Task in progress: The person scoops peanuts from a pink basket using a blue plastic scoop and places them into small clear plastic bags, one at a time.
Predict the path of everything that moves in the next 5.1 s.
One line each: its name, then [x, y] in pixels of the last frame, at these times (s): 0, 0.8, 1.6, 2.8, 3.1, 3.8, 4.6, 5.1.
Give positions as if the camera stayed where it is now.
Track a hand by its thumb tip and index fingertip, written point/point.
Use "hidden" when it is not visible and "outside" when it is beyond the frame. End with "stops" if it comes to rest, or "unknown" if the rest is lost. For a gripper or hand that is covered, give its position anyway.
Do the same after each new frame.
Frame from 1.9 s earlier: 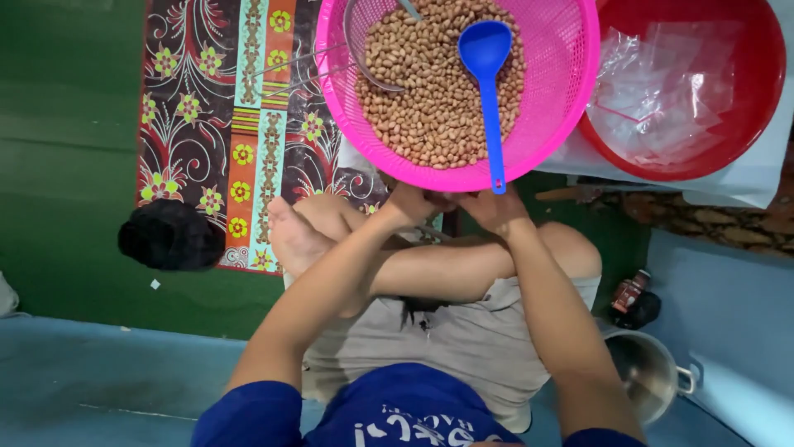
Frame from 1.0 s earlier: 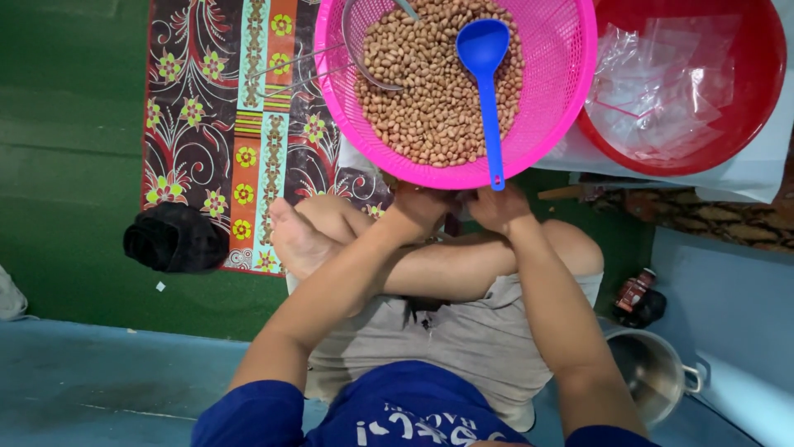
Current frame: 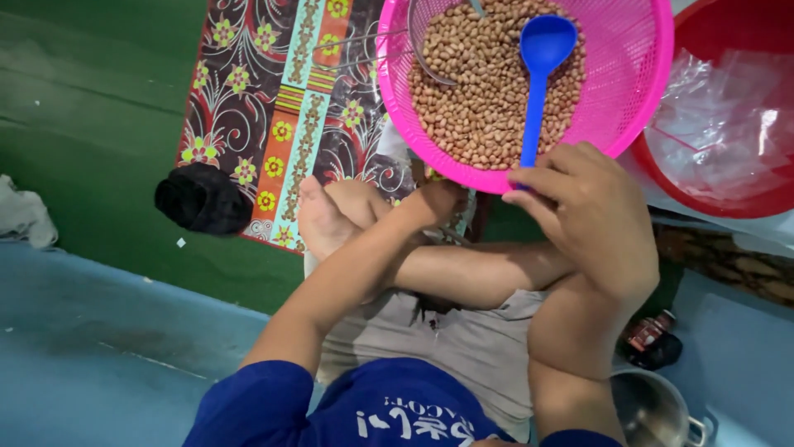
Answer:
blue plastic scoop: [538, 79] [555, 73] [541, 71] [566, 73] [544, 82] [566, 76] [535, 75] [558, 95]
small clear plastic bag: hidden hidden [464, 221] [464, 92] [462, 98] [460, 101] [458, 80] [461, 88]
left hand: [459, 207]/[456, 210] [451, 220]/[452, 217] [431, 226]/[438, 218] [454, 97]/[445, 90] [451, 102]/[447, 98] [451, 107]/[447, 102] [441, 85]/[434, 73] [442, 87]/[435, 79]
right hand: [507, 195]/[515, 179] [579, 121]/[597, 133] [586, 138]/[570, 119] [620, 147]/[608, 122] [587, 141]/[573, 123] [623, 145]/[605, 122] [595, 189]/[585, 166] [590, 154]/[575, 137]

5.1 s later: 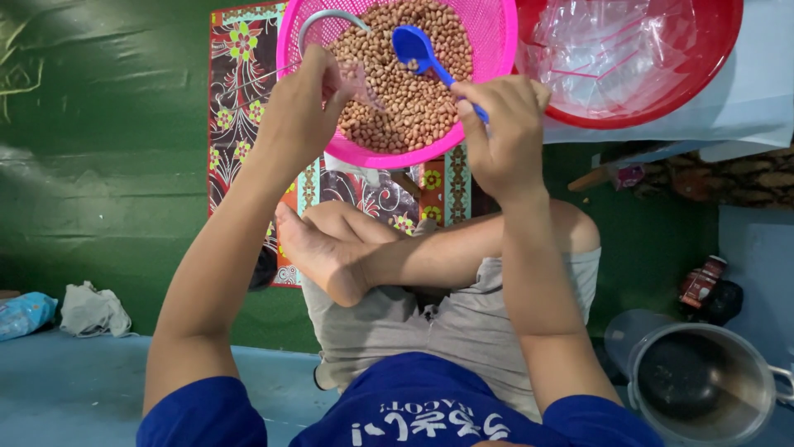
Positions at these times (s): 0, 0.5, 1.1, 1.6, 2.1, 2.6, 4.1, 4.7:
blue plastic scoop: [434, 65] [441, 47] [440, 45] [396, 60] [408, 55] [446, 62] stops
small clear plastic bag: [359, 86] [359, 86] [361, 88] [362, 91] [363, 94] [357, 108] hidden hidden
left hand: [345, 90]/[330, 85] [346, 93]/[331, 89] [351, 93]/[333, 89] [350, 98]/[334, 89] [355, 95]/[334, 92] [355, 109]/[350, 109] [430, 203]/[431, 208] [436, 205]/[437, 188]
right hand: [461, 102]/[453, 93] [475, 95]/[464, 82] [484, 95]/[474, 80] [466, 123]/[455, 107] [488, 105]/[475, 90] [458, 113]/[500, 73] [456, 345]/[476, 372] [430, 205]/[445, 186]

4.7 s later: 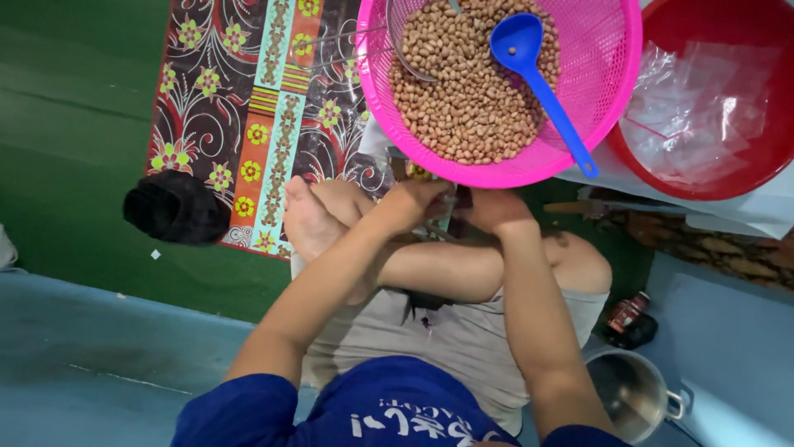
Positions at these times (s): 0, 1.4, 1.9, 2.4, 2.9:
left hand: [446, 207]/[451, 190] [438, 196]/[436, 192] [436, 194]/[435, 190] [433, 190]/[429, 192] [437, 215]/[434, 205]
right hand: [446, 209]/[460, 190] [441, 192]/[441, 185] [438, 191]/[445, 180] [436, 188]/[435, 186] [443, 204]/[431, 196]

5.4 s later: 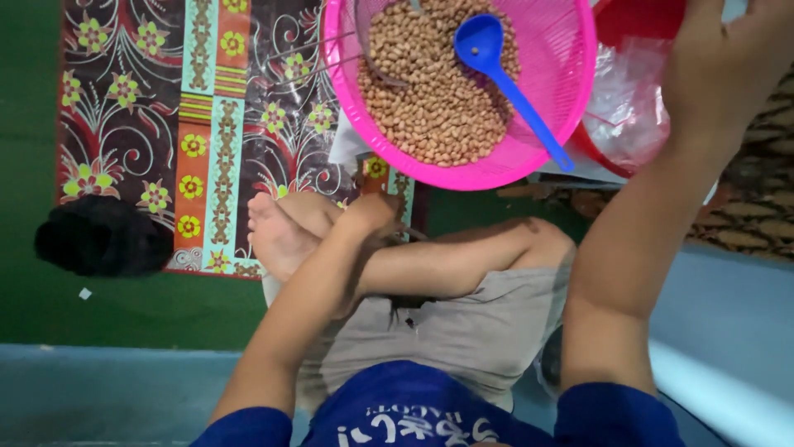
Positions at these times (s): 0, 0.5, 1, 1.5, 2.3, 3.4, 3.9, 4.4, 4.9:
small clear plastic bag: hidden [603, 118] [636, 170] [417, 207] [414, 212] [421, 210] [424, 196] [429, 202] [418, 210]
left hand: [401, 228]/[392, 215] [400, 230]/[398, 214] [400, 230]/[399, 216] [415, 196]/[408, 185] [407, 204]/[403, 199] [418, 209]/[414, 205] [412, 201]/[412, 195] [424, 223]/[427, 214] [418, 214]/[416, 208]
right hand: outside [610, 113]/[603, 108] [657, 166]/[645, 181] [424, 197]/[420, 186] [413, 199]/[420, 196] [419, 199]/[422, 199] [430, 207]/[435, 213] [436, 213]/[440, 216] [533, 182]/[569, 175]

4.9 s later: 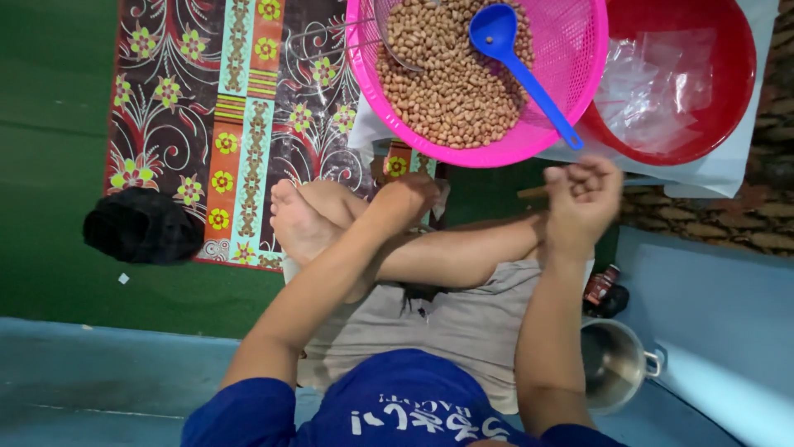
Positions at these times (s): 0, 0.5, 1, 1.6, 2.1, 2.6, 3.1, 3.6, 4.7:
blue plastic scoop: [511, 61] [516, 58] [523, 44] [519, 60] [537, 61] [525, 46] [504, 33] [516, 68] [516, 68]
small clear plastic bag: [439, 199] [432, 206] [426, 210] [442, 204] [470, 192] [446, 56] [440, 56] [485, 128] [496, 198]
left hand: [439, 202]/[438, 197] [436, 203]/[430, 203] [429, 202]/[426, 200] [430, 206]/[428, 207] [443, 190]/[450, 186] [436, 59]/[426, 46] [430, 54]/[419, 39] [472, 123]/[475, 120] [476, 186]/[488, 184]
right hand: [553, 166]/[590, 159] [570, 102]/[588, 102] [575, 87]/[560, 65] [586, 113]/[569, 87] [634, 112]/[612, 90] [628, 154]/[610, 122] [577, 148]/[573, 121] [575, 129]/[620, 94] [514, 189]/[516, 194]

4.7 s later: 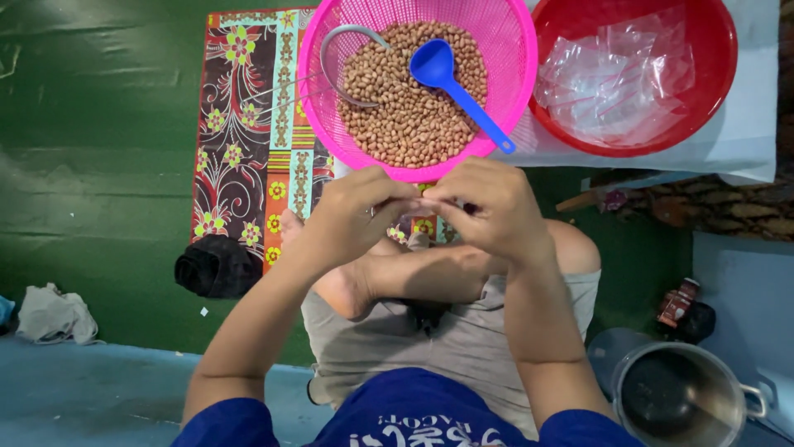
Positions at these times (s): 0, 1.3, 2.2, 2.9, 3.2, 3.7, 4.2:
small clear plastic bag: hidden hidden hidden hidden [588, 125] [442, 227] [448, 207]
left hand: [411, 198]/[418, 195] [468, 242]/[467, 243] [437, 244]/[431, 238] [436, 245]/[430, 241] [437, 243]/[438, 233] [442, 253]/[460, 192] [445, 203]/[446, 200]
right hand: [421, 195]/[425, 200] [556, 102]/[555, 98] [535, 133]/[542, 109] [576, 152]/[575, 122] [592, 134]/[592, 128] [454, 225]/[429, 226] [446, 197]/[438, 184]

